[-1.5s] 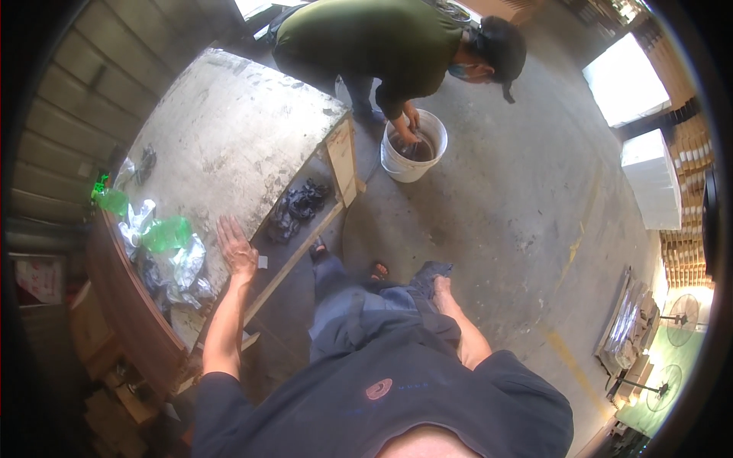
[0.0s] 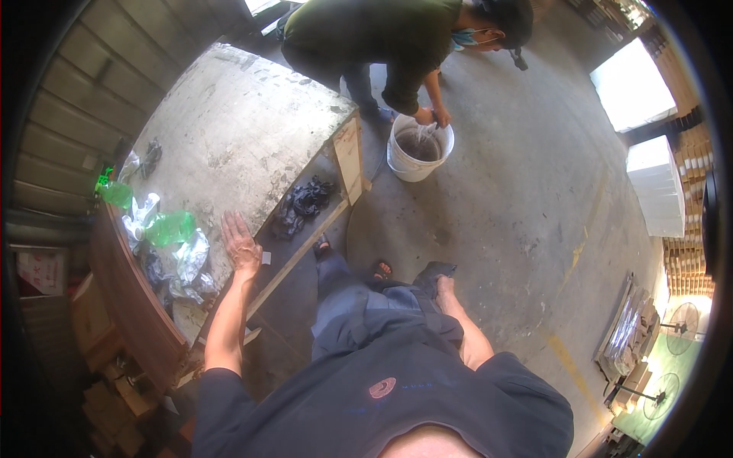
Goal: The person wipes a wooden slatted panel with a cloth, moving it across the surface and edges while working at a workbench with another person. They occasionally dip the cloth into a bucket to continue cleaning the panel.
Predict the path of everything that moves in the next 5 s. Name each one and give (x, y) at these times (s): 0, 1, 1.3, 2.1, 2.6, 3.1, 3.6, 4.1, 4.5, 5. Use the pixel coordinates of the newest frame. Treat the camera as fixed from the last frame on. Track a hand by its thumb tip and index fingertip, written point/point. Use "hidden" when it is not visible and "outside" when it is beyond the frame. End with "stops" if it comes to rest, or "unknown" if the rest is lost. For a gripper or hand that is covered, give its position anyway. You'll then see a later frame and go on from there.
stained grey cloth: (433, 277) (433, 277) (433, 276) (433, 277) (433, 276) (433, 259) (493, 96) stops
right hand: (436, 273)/(433, 272) (437, 271)/(434, 271) (436, 271)/(435, 271) (436, 272)/(433, 272) (437, 273)/(434, 271) (443, 252)/(440, 245) (442, 237)/(438, 235) (424, 272)/(423, 267) (429, 250)/(427, 247) (422, 256)/(420, 253)

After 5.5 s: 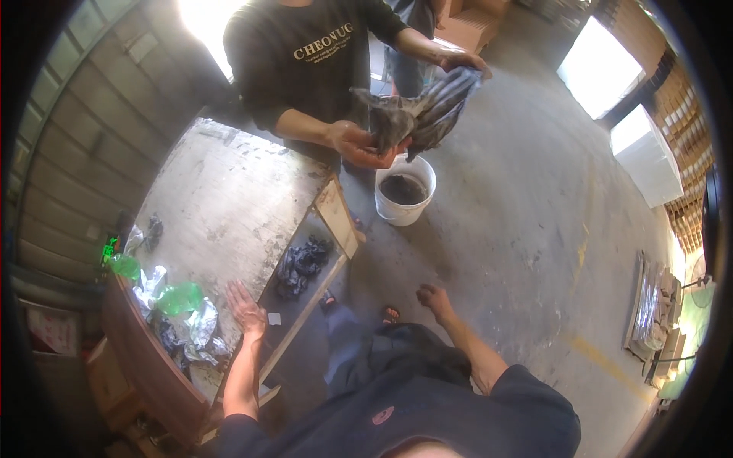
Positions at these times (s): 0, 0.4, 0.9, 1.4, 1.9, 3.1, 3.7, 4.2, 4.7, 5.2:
stained grey cloth: (421, 117) (421, 117) (421, 117) (421, 117) (421, 117) (421, 117) (421, 117) (421, 117) (261, 223) (265, 223)
left hand: (257, 305)/(238, 279) (254, 305)/(238, 279) (255, 304)/(238, 278) (257, 304)/(240, 278) (262, 300)/(245, 277) (275, 294)/(253, 277) (252, 275)/(240, 265) (237, 265)/(233, 262) (274, 234)/(259, 236) (268, 225)/(264, 221)
right hand: (421, 290)/(419, 286) (421, 281)/(420, 276) (417, 294)/(416, 289) (421, 292)/(418, 286) (424, 290)/(422, 285) (382, 265)/(381, 260) (340, 251)/(342, 246) (334, 245)/(334, 245) (329, 243)/(328, 240) (328, 229)/(333, 223)

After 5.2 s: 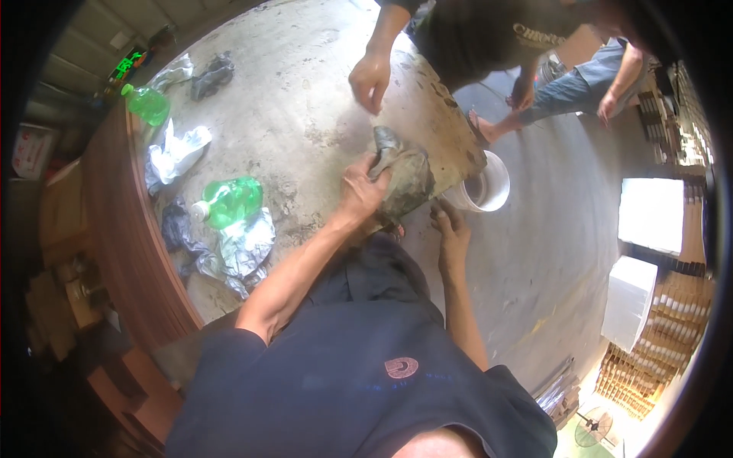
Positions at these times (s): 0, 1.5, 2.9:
stained grey cloth: (401, 174) (406, 215) (449, 244)
left hand: (393, 171)/(387, 161) (409, 214)/(409, 200) (298, 171)/(288, 153)
right hand: (439, 211)/(438, 201) (425, 220)/(419, 208) (445, 250)/(458, 229)

